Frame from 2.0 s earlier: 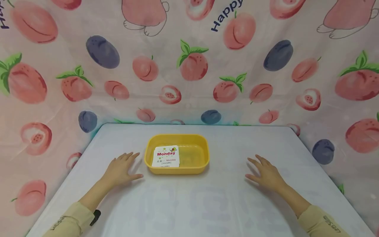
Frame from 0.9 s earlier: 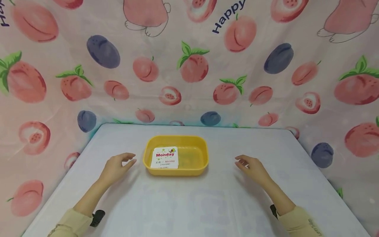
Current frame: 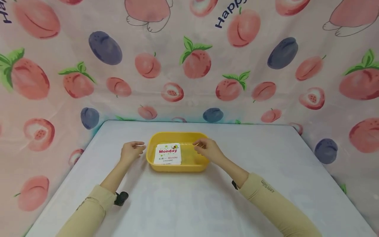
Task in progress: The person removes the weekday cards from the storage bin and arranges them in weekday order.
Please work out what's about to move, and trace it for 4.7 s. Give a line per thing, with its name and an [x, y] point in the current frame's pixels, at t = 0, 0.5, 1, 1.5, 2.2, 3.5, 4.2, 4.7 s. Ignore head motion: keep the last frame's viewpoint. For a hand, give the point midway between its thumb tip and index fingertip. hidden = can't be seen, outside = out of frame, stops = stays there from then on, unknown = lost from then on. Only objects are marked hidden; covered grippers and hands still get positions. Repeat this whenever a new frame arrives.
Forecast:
white Monday card: [168, 154] [168, 154] [168, 154] [168, 154] [166, 154] [169, 150] [179, 147] [190, 145]
right hand: [195, 147] [185, 149] [180, 149] [181, 148] [178, 151] [179, 147] [189, 143] [200, 142]

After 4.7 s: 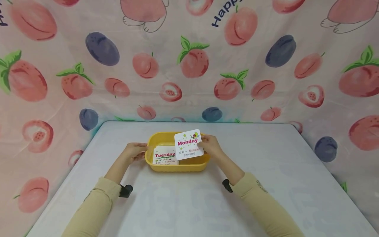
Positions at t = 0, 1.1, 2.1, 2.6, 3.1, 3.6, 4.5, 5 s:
white Monday card: [189, 145] [224, 144] [226, 142] [224, 144] stops
right hand: [198, 141] [233, 142] [235, 138] [230, 140] [231, 143] [233, 142] [225, 135] [201, 137]

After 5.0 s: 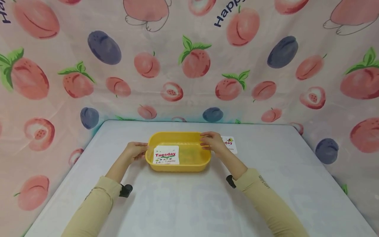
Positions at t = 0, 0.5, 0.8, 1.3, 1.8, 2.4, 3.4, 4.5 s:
white Tuesday card: [166, 155] [166, 155] [166, 155] [166, 155] [165, 155] [165, 155] [173, 152] [183, 145]
right hand: [202, 137] [187, 140] [183, 144] [181, 148] [179, 148] [176, 149] [183, 146] [192, 141]

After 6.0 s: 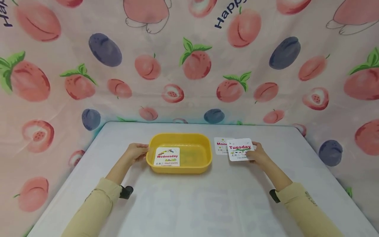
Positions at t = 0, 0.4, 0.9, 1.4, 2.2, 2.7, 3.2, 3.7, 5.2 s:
white Tuesday card: [241, 149] [247, 145] [248, 145] [249, 146] stops
right hand: [250, 148] [255, 144] [256, 143] [258, 145] [256, 148] [258, 148] [259, 146] [263, 142] [182, 148]

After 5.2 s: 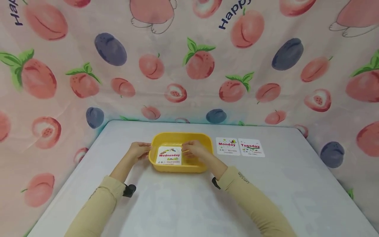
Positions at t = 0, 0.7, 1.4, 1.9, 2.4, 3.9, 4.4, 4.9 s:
white Wednesday card: [169, 156] [169, 156] [167, 155] [169, 153] [168, 151] [186, 146] [203, 148] [221, 151]
right hand: [184, 147] [182, 150] [177, 154] [180, 151] [179, 149] [197, 141] [214, 143] [232, 147]

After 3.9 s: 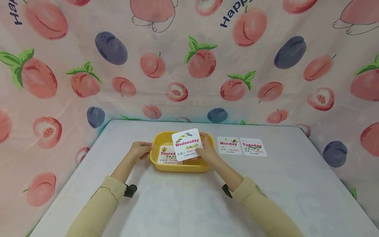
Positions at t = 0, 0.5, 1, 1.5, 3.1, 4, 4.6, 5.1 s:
white Wednesday card: [188, 145] [204, 147] [222, 150] [241, 153] [283, 148] [277, 148] stops
right hand: [198, 140] [215, 142] [233, 146] [252, 150] [289, 148] [283, 151] [289, 148] [281, 142]

